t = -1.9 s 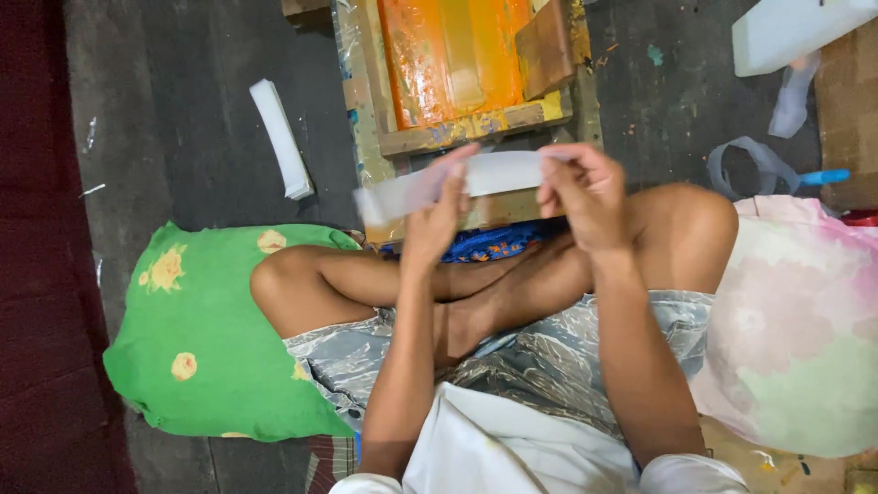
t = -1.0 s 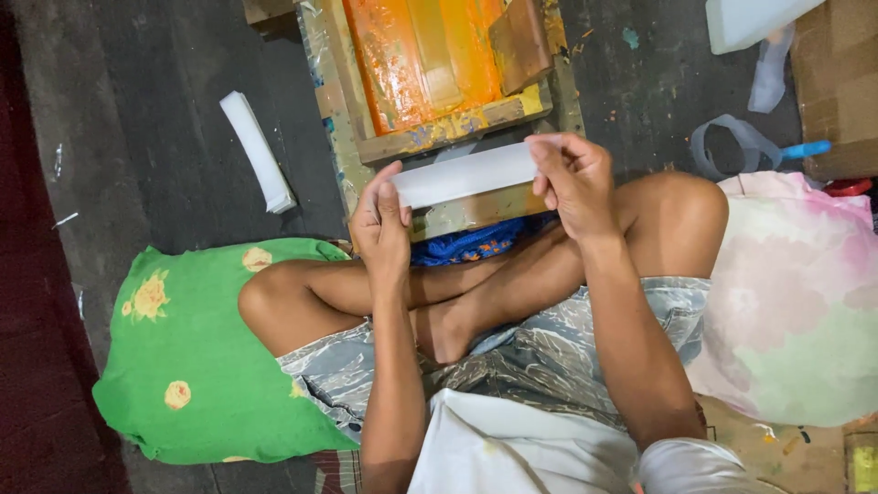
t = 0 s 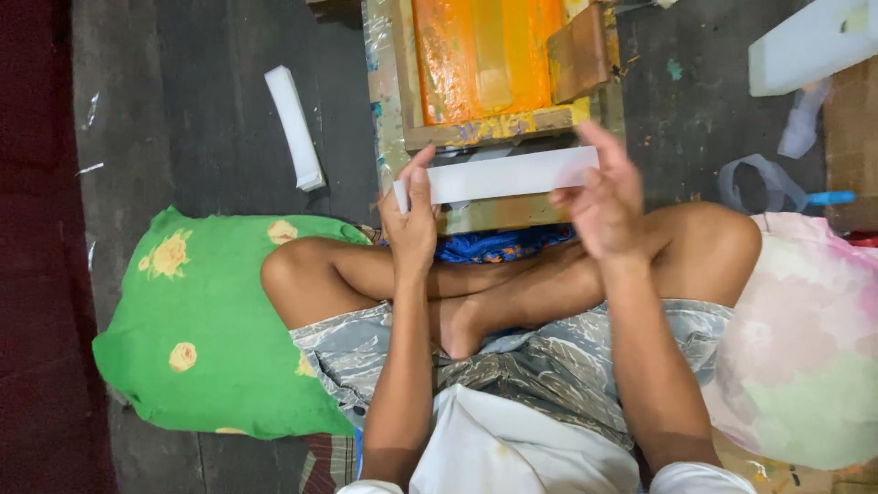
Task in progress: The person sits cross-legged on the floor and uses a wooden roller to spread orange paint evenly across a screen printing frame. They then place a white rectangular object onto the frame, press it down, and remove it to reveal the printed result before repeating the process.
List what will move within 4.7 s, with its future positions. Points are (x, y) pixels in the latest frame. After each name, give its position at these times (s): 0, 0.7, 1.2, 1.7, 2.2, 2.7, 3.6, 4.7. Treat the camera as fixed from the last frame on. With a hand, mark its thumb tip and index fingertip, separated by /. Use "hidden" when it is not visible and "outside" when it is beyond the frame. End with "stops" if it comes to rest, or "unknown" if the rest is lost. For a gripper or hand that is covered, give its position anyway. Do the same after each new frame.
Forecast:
translucent white strip: (501, 176) (476, 186) (459, 191) (494, 179) (558, 130) (644, 196) (560, 200) (486, 73)
wooden screen printing frame with orange paint: (490, 41) (490, 41) (490, 41) (490, 41) (490, 41) (490, 41) (485, 33) outside
left hand: (419, 172)/(430, 148) (391, 181)/(400, 156) (474, 191)/(470, 161) (400, 174)/(413, 155) (472, 197)/(488, 172) (585, 198)/(592, 173) (427, 156)/(392, 123) outside
right hand: (567, 180)/(575, 130) (553, 167)/(546, 154) (548, 170)/(540, 156) (577, 157)/(569, 147) (640, 133)/(647, 102) (649, 173)/(611, 166) (598, 208)/(588, 183) (492, 153)/(489, 136)

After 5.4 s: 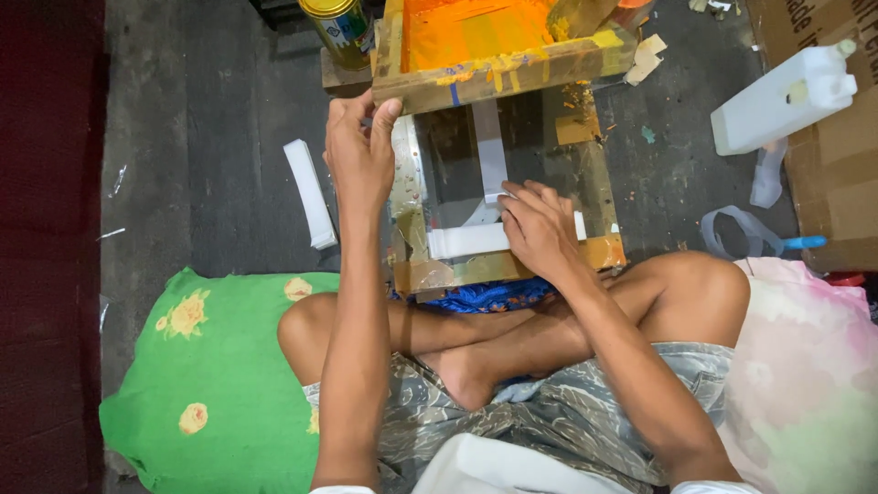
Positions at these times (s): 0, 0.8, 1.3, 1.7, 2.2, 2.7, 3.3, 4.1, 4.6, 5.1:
wooden squeegee: (582, 14) (582, 14) (582, 14) (582, 14) (525, 88) (471, 54) (489, 142) (476, 61) (485, 142) (476, 34)
wooden screen printing frame with orange paint: (495, 34) (484, 106) (486, 97) stops
left hand: (393, 102)/(382, 90) (430, 213)/(412, 191) (454, 261)/(449, 223) (440, 219)/(428, 193) (413, 109)/(405, 114) (408, 100)/(407, 101) (404, 106)/(403, 105) (407, 100)/(406, 102) stops
right hand: (507, 213)/(499, 204) (547, 230)/(535, 216) (569, 247)/(546, 211) (588, 191)/(597, 164) (538, 119)/(548, 108) (498, 92)/(487, 78) (509, 159)/(499, 139) (495, 93)/(494, 78) (506, 169)/(506, 145) (490, 75)/(495, 54)

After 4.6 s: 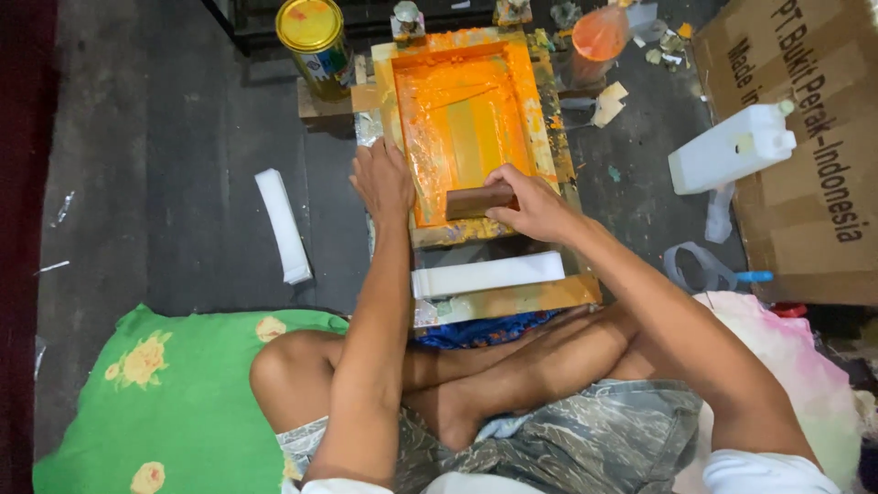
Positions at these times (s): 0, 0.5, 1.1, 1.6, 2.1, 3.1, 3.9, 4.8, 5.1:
wooden squeegee: (479, 200) (468, 102) (479, 198) (476, 176) (465, 106) (471, 128) (485, 205) (463, 114) (478, 174)
left hand: (390, 143)/(384, 144) (388, 141)/(385, 143) (389, 142)/(386, 146) (389, 143)/(385, 146) (388, 143)/(386, 143) (453, 158)/(436, 130) (445, 220)/(452, 210) (430, 119)/(436, 114) (440, 188)/(444, 170)
right hand: (489, 214)/(489, 191) (472, 121)/(476, 102) (492, 208)/(485, 190) (484, 194)/(485, 171) (468, 114)/(473, 103) (480, 149)/(480, 123) (498, 214)/(494, 192) (481, 120)/(479, 106) (497, 177)/(493, 165)

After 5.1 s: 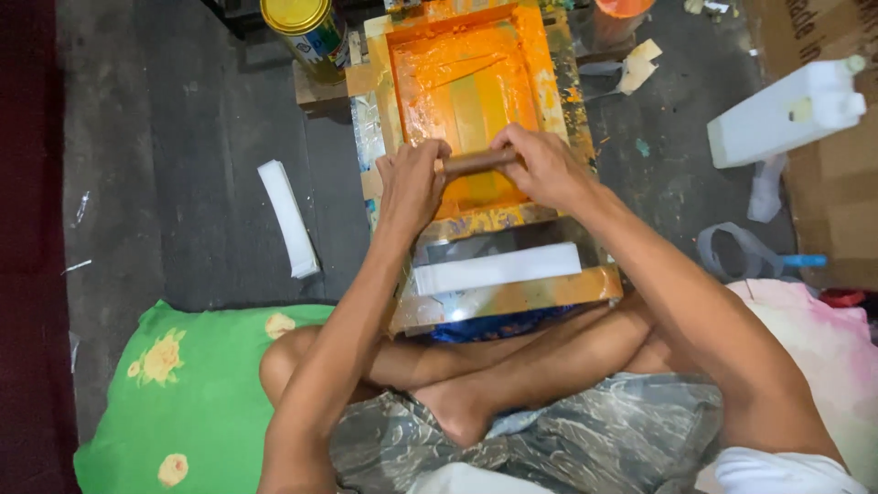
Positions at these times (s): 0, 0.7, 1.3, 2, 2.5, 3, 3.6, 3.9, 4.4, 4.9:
wooden squeegee: (480, 162) (472, 123) (475, 132) (482, 154) (466, 84) (485, 195) (466, 109) (461, 74) (480, 181) (536, 146)
left hand: (441, 176)/(444, 157) (447, 156)/(429, 107) (433, 144)/(442, 133) (454, 185)/(440, 143) (428, 93)/(433, 88) (444, 206)/(453, 184) (432, 136)/(425, 88) (426, 90)/(432, 81) (442, 195)/(450, 178) (458, 199)/(431, 172)
right hand: (503, 163)/(498, 150) (493, 145)/(491, 83) (499, 134)/(492, 121) (503, 171)/(498, 121) (487, 80)/(487, 69) (514, 195)/(503, 179) (488, 128)/(487, 71) (483, 80)/(479, 60) (508, 180)/(497, 169) (526, 175)/(543, 165)

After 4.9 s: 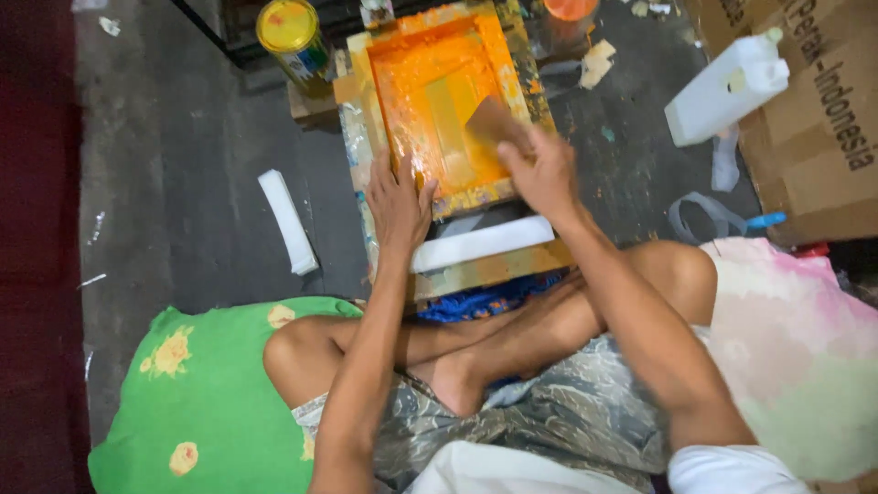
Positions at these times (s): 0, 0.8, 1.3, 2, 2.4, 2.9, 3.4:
translucent white strip: hidden hidden (452, 161) (513, 203) (391, 157) (202, 175) (259, 219)
wooden screen printing frame with orange paint: (444, 110) (442, 117) (438, 54) (440, 97) (435, 113) stops
left hand: (434, 180)/(409, 159) (415, 232)/(367, 177) (355, 119)/(289, 79) (392, 188)/(332, 139) (407, 229)/(357, 187) (260, 240)/(256, 239) (274, 238)/(283, 238)
right hand: (493, 153)/(507, 144) (522, 204)/(525, 198) (478, 219)/(467, 205) (550, 191)/(543, 183) (441, 137)/(433, 127) (237, 187)/(220, 185) (283, 251)/(280, 250)

